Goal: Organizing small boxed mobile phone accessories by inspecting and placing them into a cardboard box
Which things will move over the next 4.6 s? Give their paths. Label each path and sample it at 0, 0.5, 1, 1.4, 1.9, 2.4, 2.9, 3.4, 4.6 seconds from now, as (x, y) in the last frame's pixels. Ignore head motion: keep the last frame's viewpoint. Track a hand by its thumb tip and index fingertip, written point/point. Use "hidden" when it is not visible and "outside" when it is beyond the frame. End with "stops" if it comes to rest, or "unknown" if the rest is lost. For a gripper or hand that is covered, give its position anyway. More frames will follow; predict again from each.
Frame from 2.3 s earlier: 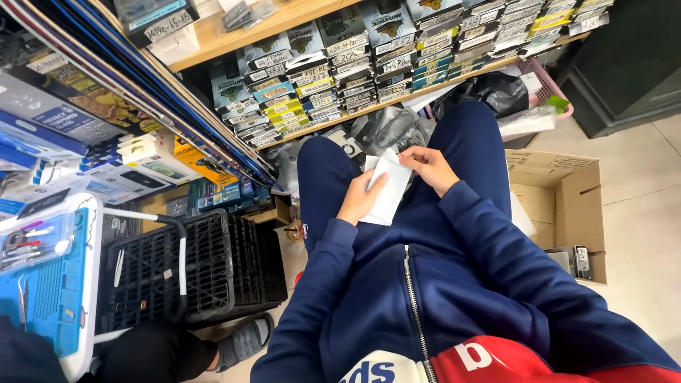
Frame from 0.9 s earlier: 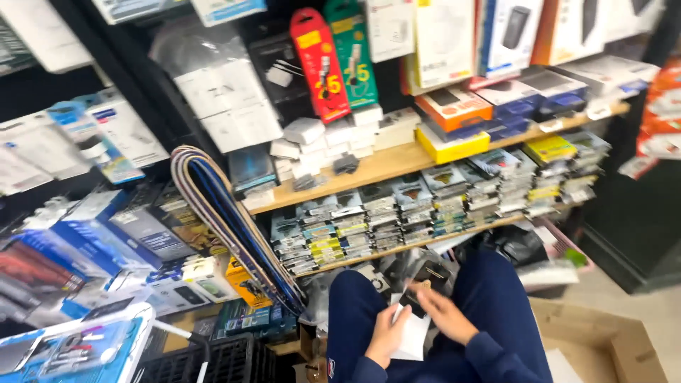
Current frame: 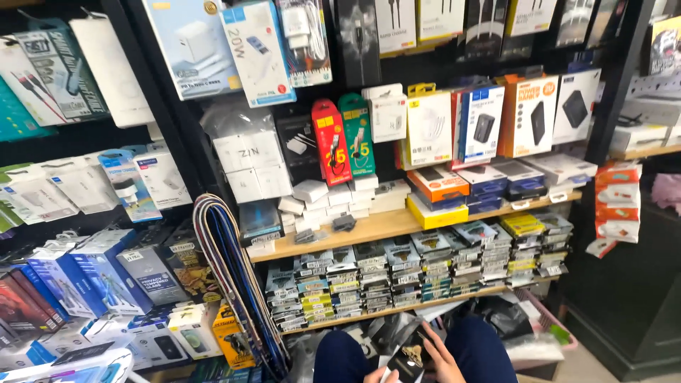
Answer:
black screen protector with gold logo: (410, 356) (407, 351) (404, 346) (393, 335) (385, 328) (400, 336) (410, 346) (412, 346) (405, 341)

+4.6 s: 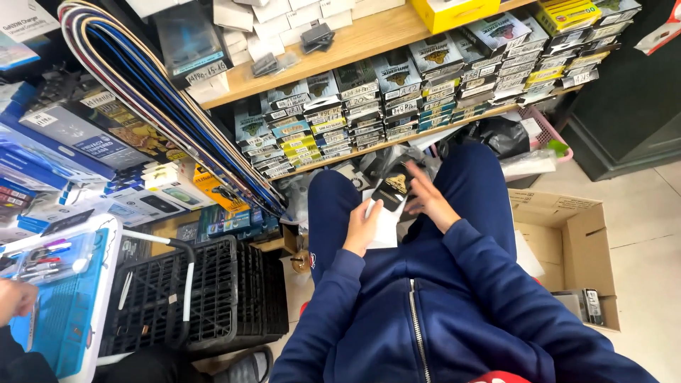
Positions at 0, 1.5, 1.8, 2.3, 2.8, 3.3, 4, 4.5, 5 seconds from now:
right hand: (410, 180)/(404, 167) (384, 207)/(375, 197) (411, 179)/(413, 159) (416, 180)/(419, 162) (410, 179)/(406, 165) (394, 201)/(383, 202) (402, 186)/(395, 175) (396, 191)/(388, 181) (394, 192)/(386, 181)

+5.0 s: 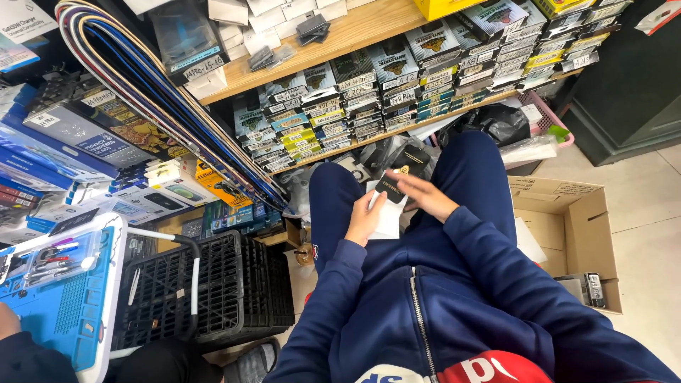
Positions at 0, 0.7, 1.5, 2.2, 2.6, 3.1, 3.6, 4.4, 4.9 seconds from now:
white paper sleeve: (387, 220) (385, 219) (387, 216) (391, 223) (391, 215) (392, 214) (392, 214) (426, 175) (579, 247)
black screen protector with gold logo: (402, 172) (397, 173) (397, 169) (407, 174) (421, 155) (406, 168) (400, 174) hidden hidden
white paper sleeve: hidden hidden hidden hidden (372, 188) (374, 185) (375, 185) (392, 211) (393, 207)
left hand: (389, 194)/(392, 196) (386, 190)/(388, 194) (390, 190)/(392, 191) (389, 191)/(393, 195) (393, 194)/(392, 195) (392, 191)/(393, 193) (392, 190)/(395, 193) (398, 193)/(406, 194) (399, 194)/(409, 194)
right hand: (395, 181)/(387, 170) (411, 168)/(410, 150) (415, 168)/(417, 168) (413, 168)/(414, 174) (425, 159)/(427, 158) (412, 171)/(410, 165) (403, 181)/(404, 167) (435, 160)/(442, 146) (599, 246)/(608, 243)

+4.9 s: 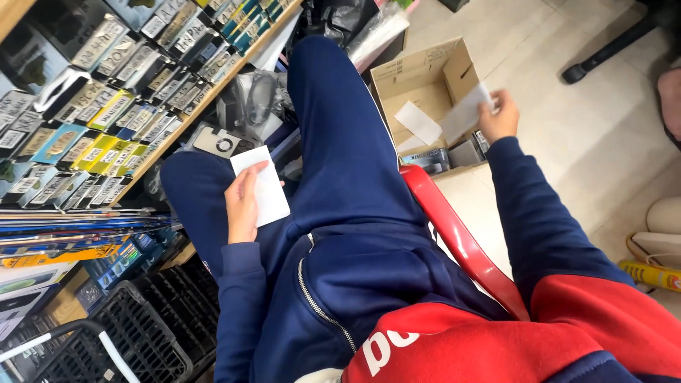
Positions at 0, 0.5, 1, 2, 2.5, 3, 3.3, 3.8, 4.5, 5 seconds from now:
white paper sleeve: (466, 113) (462, 150) hidden hidden hidden hidden hidden hidden hidden hidden
white paper sleeve: (263, 186) (265, 187) (260, 188) (272, 175) (266, 177) (263, 179) (260, 179) (254, 181) (262, 197) (263, 198)
black screen protector with gold logo: hidden hidden hidden hidden hidden (255, 120) (254, 119) (270, 105) (246, 141) (247, 143)
left hand: (260, 168)/(273, 161) (268, 173)/(278, 160) (260, 178)/(227, 154) (263, 170)/(262, 168) (261, 170)/(261, 170) (257, 168)/(261, 177) (254, 169)/(260, 180) (243, 169)/(253, 178) (244, 169)/(253, 174) (249, 170)/(256, 173)
right hand: (481, 104)/(487, 98) (476, 150)/(478, 149) (336, 83)/(333, 80) (264, 132)/(266, 142) (259, 140)/(263, 144) (256, 123)/(264, 134) (248, 125)/(258, 137) (269, 91)/(275, 107) (245, 145)/(231, 129) (250, 129)/(240, 98)

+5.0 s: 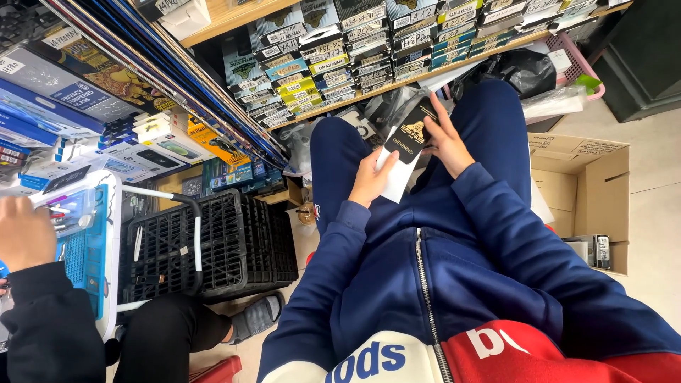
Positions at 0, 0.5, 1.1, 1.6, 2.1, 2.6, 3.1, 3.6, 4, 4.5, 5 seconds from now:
white paper sleeve: (397, 178) (396, 176) (395, 173) (385, 169) (393, 177) (394, 176) (392, 175) (392, 174) (392, 175) (389, 174) (397, 181)
black screen protector with gold logo: (413, 130) (412, 130) (408, 128) (392, 120) (409, 130) (408, 131) (405, 133) (404, 133) (409, 127) (402, 124) (410, 127)
left hand: (403, 150)/(402, 156) (402, 150)/(402, 154) (396, 146)/(398, 149) (384, 144)/(387, 150) (397, 151)/(396, 156) (395, 152)/(395, 159) (395, 149)/(393, 160) (395, 150)/(394, 159) (393, 151)/(393, 157) (389, 148)/(391, 153) (407, 157)/(402, 155)
right hand: (423, 120)/(427, 95) (422, 121)/(422, 101) (424, 118)/(426, 97) (405, 140)/(394, 139) (395, 155)/(386, 143) (404, 136)/(402, 117) (405, 130)/(405, 107) (410, 127)/(408, 106) (392, 147)/(382, 137) (395, 141)/(388, 129) (415, 125)/(414, 128)

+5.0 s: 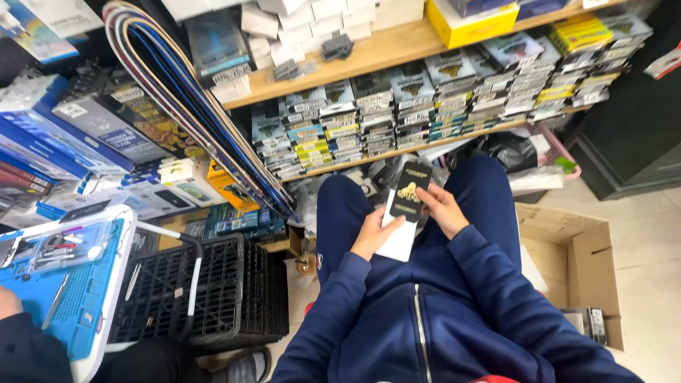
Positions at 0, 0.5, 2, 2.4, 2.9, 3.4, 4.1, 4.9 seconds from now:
white paper sleeve: (398, 238) (397, 240) (400, 228) (401, 228) (398, 225) (587, 225) (564, 318) hidden
left hand: (408, 217)/(403, 215) (397, 207)/(405, 217) (397, 209)/(400, 210) (395, 211)/(399, 212) (392, 207)/(393, 207) (402, 216)/(410, 216) (406, 218)/(414, 218) (407, 220)/(415, 220)
right hand: (415, 190)/(414, 192) (418, 192)/(416, 196) (424, 186)/(420, 185) (425, 187)/(426, 172) (407, 205)/(408, 191) (613, 236)/(618, 236) (573, 323)/(579, 323) (560, 316)/(571, 311)

